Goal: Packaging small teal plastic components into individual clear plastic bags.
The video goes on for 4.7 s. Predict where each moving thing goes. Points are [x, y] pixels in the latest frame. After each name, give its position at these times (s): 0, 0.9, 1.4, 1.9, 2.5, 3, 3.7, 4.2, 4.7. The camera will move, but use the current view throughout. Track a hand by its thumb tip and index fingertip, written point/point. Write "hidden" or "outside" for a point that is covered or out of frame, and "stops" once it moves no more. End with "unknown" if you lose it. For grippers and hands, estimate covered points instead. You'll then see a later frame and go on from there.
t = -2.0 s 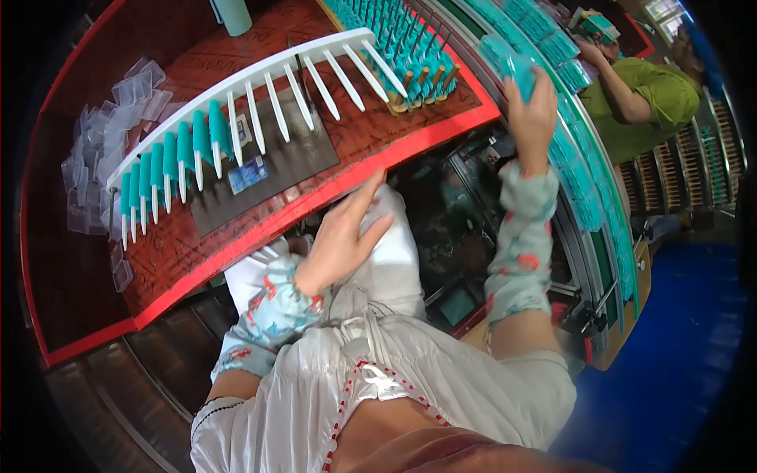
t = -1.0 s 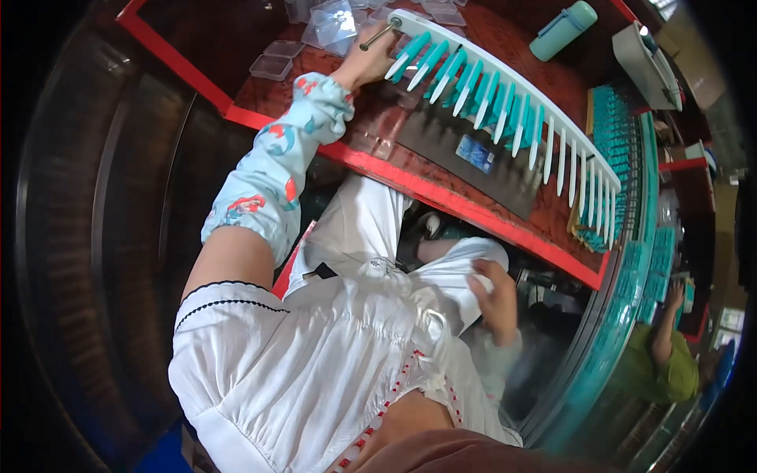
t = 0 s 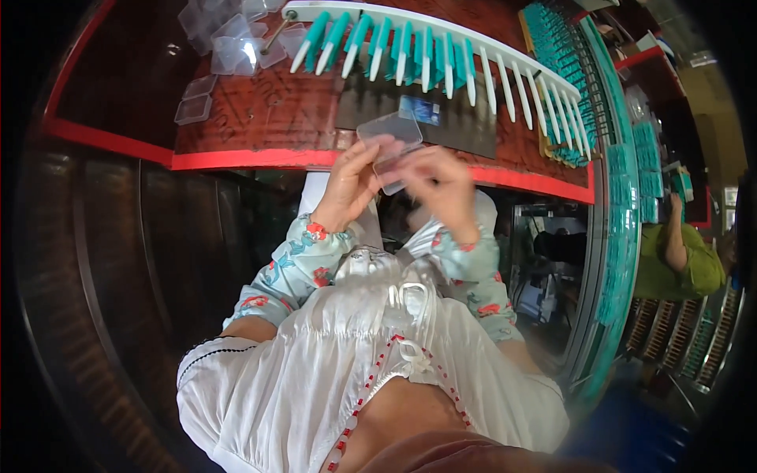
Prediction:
clear hinged plastic case: [394, 150] [429, 238] [429, 238] [409, 240] [448, 266] [456, 232] [442, 176] [434, 178] [454, 171]
bunch of teal floss picks: [467, 69] [466, 101] [509, 192] [506, 232] [498, 229] [461, 229] [419, 191] [409, 194] hidden
bunch of teal floss picks: [466, 48] [466, 48] [466, 48] [466, 48] [466, 48] [466, 48] [466, 48] [466, 62] [446, 178]
left hand: [374, 144]/[387, 135] [406, 178]/[432, 177] [400, 211]/[396, 201] [389, 216]/[384, 209] [427, 225]/[455, 217] [420, 168]/[458, 192] [400, 147]/[436, 164] [393, 155]/[424, 165] [414, 138]/[446, 156]
right hand: [410, 170]/[416, 163] [463, 101]/[471, 83] [499, 196]/[512, 171] [501, 238]/[515, 213] [502, 236]/[512, 214] [461, 241]/[469, 211] [468, 99]/[486, 75] [459, 73]/[471, 54] [438, 192]/[447, 157]

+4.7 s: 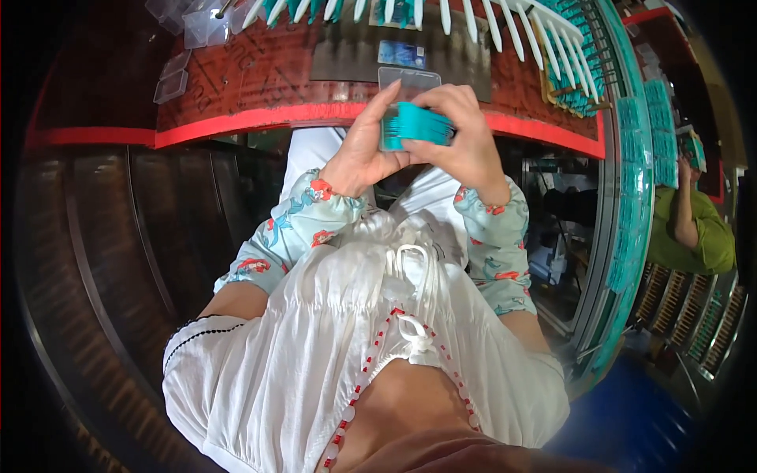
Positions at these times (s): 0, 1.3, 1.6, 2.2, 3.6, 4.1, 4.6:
clear hinged plastic case: [408, 109] [494, 185] [506, 180] [484, 191] [625, 215] hidden hidden
left hand: [386, 86]/[426, 103] [452, 163]/[451, 148] [458, 145]/[455, 136] [455, 181]/[449, 154] [490, 164]/[494, 155] unknown
right hand: [415, 141]/[422, 103] [468, 174]/[469, 162] [471, 166]/[482, 148] [457, 187]/[480, 162] [577, 194]/[598, 185] [708, 293]/[724, 282] unknown

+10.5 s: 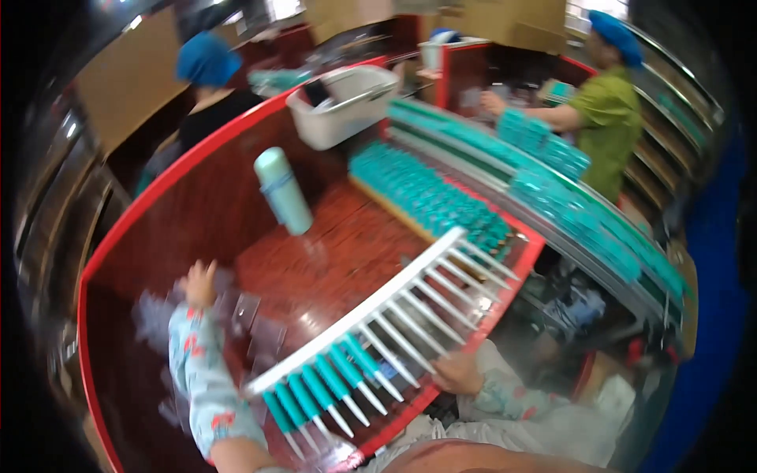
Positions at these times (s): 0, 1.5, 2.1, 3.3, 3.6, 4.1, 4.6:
clear hinged plastic case: hidden [397, 442] [391, 435] [389, 411] [392, 417] [425, 413] [453, 415]
bunch of teal floss picks: [367, 365] [367, 365] [382, 381] [402, 425] [405, 431] hidden hidden
bunch of teal floss picks: [351, 345] [351, 345] [351, 345] [356, 338] [375, 356] [434, 435] hidden
pile of clear plastic cases: [207, 331] [215, 398] stops
left hand: [210, 287]/[215, 259] [384, 444]/[386, 437] [376, 441]/[392, 425] [360, 411]/[395, 394] [364, 416]/[395, 400] [391, 408]/[421, 395] [403, 405]/[449, 386]
right hand: [434, 370]/[433, 365] [415, 436]/[398, 418] [384, 377]/[368, 339] [364, 350]/[359, 324] [378, 367]/[367, 340] [439, 436]/[420, 411] [471, 414]/[462, 395]

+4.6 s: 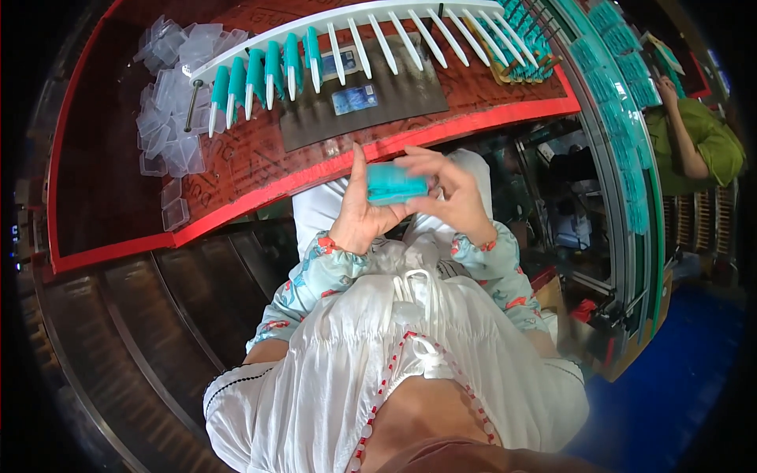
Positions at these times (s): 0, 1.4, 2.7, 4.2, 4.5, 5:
clear hinged plastic case: [396, 183] [660, 223] hidden hidden hidden hidden
clear hinged plastic case: hidden hidden [293, 178] [323, 162] [316, 172] [346, 151]
bunch of teal floss picks: [313, 54] [313, 54] [313, 54] [318, 179] [310, 188] hidden
bunch of teal floss picks: [310, 37] [310, 37] [310, 37] [310, 37] [316, 59] [336, 171]
left hand: [350, 145]/[411, 155] [440, 191]/[440, 194] [281, 196]/[285, 165] [281, 153]/[332, 141] [276, 161]/[328, 157] [312, 142]/[352, 145]
right hand: [416, 189]/[417, 158] [655, 220]/[668, 227] [310, 166]/[306, 144] [343, 153]/[336, 114] [313, 67]/[324, 45] [346, 185]/[338, 157]

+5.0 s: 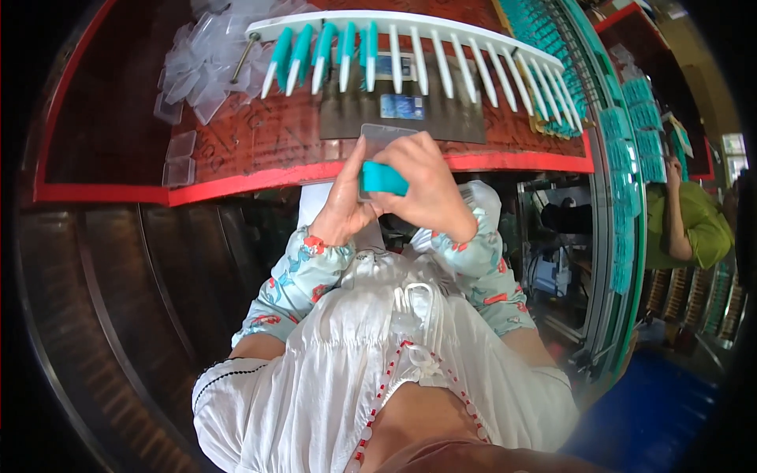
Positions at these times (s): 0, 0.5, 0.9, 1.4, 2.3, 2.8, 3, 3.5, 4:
clear hinged plastic case: [386, 160] [428, 197] [451, 187] [454, 209] [451, 226] [463, 230] [515, 240] [622, 301] hidden
left hand: [354, 141]/[391, 155] [399, 160]/[440, 182] [445, 181]/[444, 167] [457, 202]/[448, 192] [446, 226]/[450, 217] [460, 214]/[460, 210] [513, 210]/[512, 216] [456, 215]/[456, 213] [205, 157]/[188, 150]
right hand: [382, 194]/[383, 164] [447, 179]/[456, 154] [466, 205]/[464, 188] [464, 217]/[468, 197] [448, 238]/[464, 220] [457, 240]/[473, 217] [505, 253]/[534, 221] [621, 305]/[630, 307] [650, 280]/[652, 278]

